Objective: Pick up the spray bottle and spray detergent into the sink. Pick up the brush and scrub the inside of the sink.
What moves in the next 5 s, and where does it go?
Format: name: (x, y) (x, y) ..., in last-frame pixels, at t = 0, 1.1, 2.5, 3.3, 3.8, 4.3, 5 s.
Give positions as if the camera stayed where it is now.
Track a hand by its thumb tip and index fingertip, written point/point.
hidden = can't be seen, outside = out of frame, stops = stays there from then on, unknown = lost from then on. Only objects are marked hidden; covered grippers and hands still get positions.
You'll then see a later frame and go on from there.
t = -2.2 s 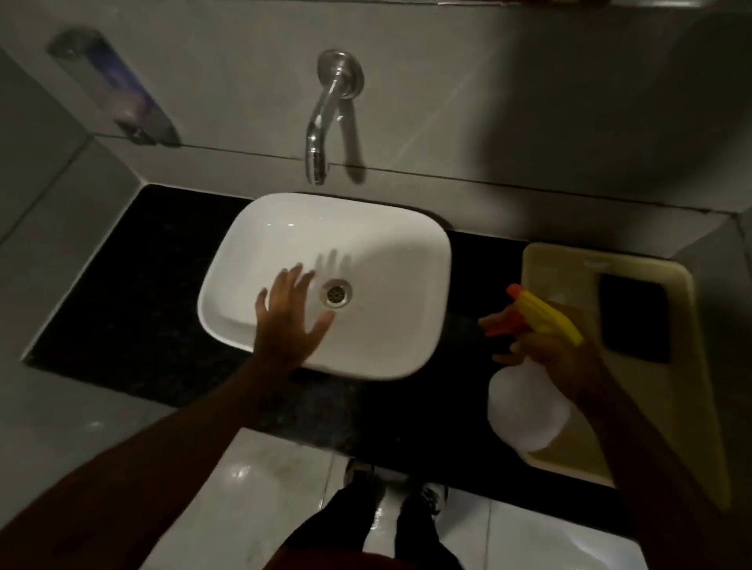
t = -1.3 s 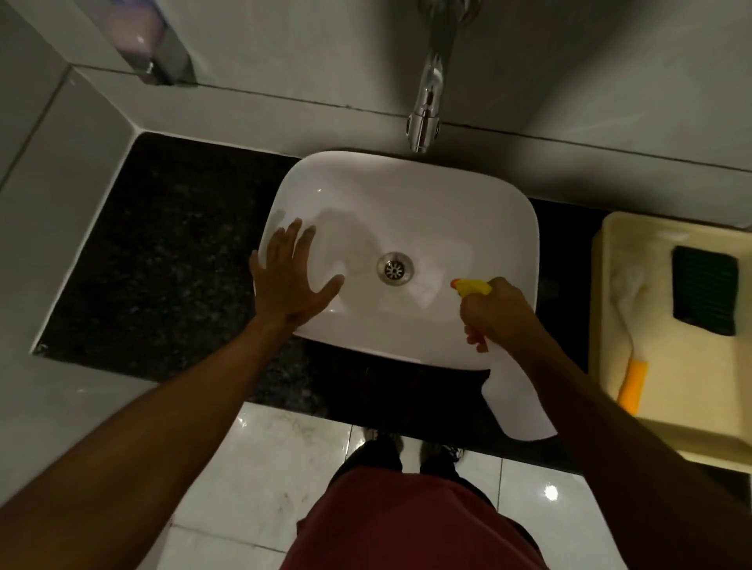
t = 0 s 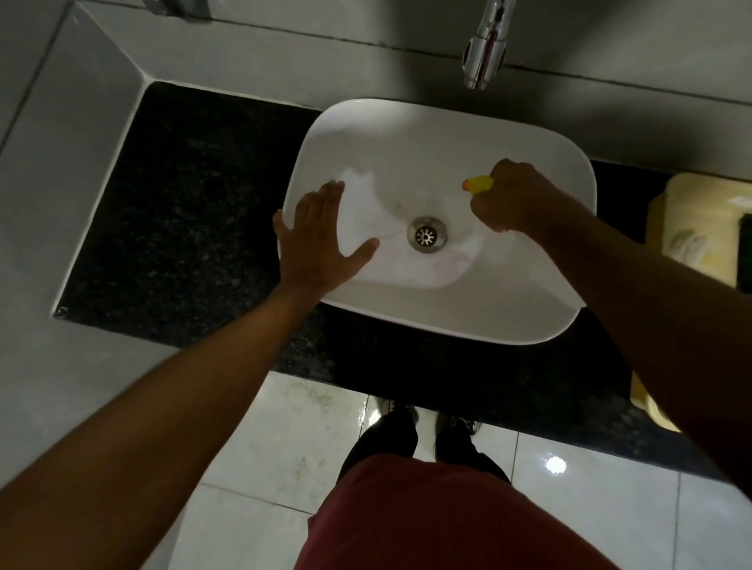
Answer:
white spray bottle with yellow and red trigger head: (535, 241) (513, 208) outside outside stops
white scrub brush with orange handle: (688, 322) (688, 322) (688, 322) (688, 322) (691, 320) (616, 233) (442, 241)
left hand: (375, 239)/(336, 184) (356, 245)/(331, 184) (721, 383)/(718, 327) (667, 385)/(636, 325) (579, 344)/(572, 284) (407, 261)/(371, 208) (340, 246)/(304, 194)
right hand: (477, 205)/(487, 206) (469, 203)/(480, 212) outside (730, 417)/(746, 404) (671, 361)/(678, 356) (618, 284)/(637, 264) (444, 252)/(459, 262)

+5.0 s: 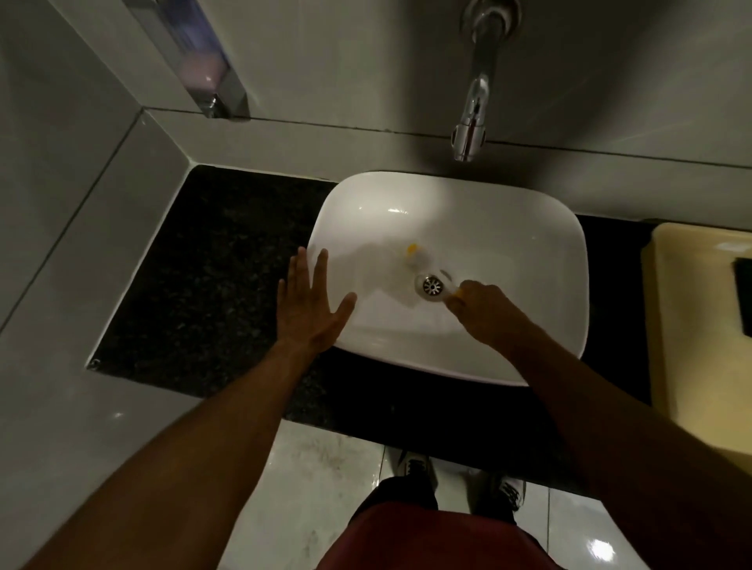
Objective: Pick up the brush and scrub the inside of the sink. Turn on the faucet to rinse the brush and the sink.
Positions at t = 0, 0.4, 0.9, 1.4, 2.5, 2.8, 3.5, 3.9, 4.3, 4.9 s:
white scrub brush with orange handle: (447, 289) (427, 294) (443, 290) (482, 292) (428, 299) (473, 282) (487, 295) (503, 323) (459, 286) (496, 282)
left hand: (353, 295)/(321, 250) (355, 293)/(321, 249) (357, 294)/(323, 251) (355, 293)/(320, 249) (354, 293)/(321, 249) (353, 291)/(320, 249) (357, 294)/(321, 248) (358, 295)/(321, 249) (357, 293)/(320, 249) (459, 173)/(427, 143)
right hand: (448, 298)/(464, 307) (431, 295)/(446, 307) (449, 300)/(466, 308) (488, 295)/(508, 306) (430, 304)/(439, 302) (477, 291)/(491, 307) (497, 302)/(517, 307) (511, 328)/(529, 322) (461, 296)/(477, 299) (502, 283)/(502, 309)

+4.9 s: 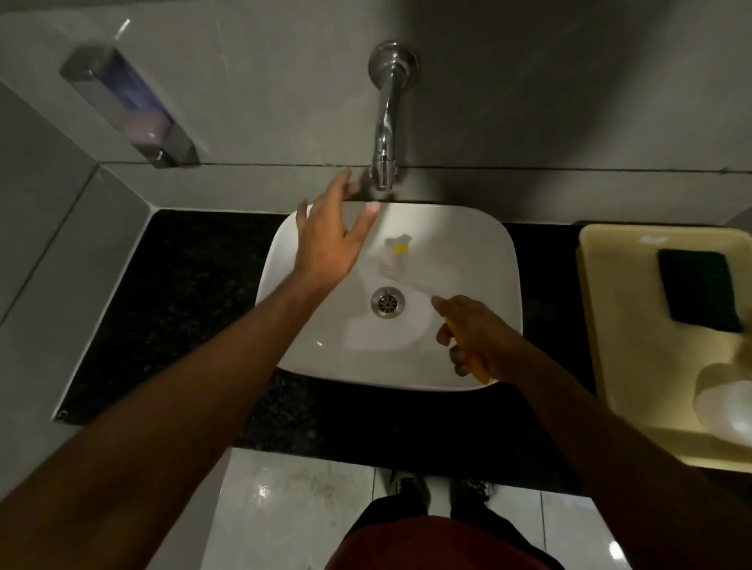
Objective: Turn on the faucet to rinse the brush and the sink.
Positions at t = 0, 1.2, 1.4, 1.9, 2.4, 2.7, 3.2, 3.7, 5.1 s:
white scrub brush with orange handle: (428, 295) (427, 321) (430, 315) (433, 297) (434, 306) (428, 311) (423, 311) (432, 306) (613, 341)
left hand: (376, 203)/(349, 177) (380, 190)/(357, 151) (386, 175)/(362, 138) (383, 182)/(364, 139) (387, 184)/(368, 145) (391, 183)/(369, 140) (391, 181)/(371, 140) (390, 180)/(371, 142) (483, 254)/(457, 235)
right hand: (432, 295)/(438, 319) (442, 322)/(427, 343) (448, 317)/(434, 338) (455, 301)/(445, 320) (443, 327)/(442, 333) (433, 335)/(436, 339) (433, 334)/(433, 342) (435, 330)/(434, 338) (625, 365)/(612, 383)

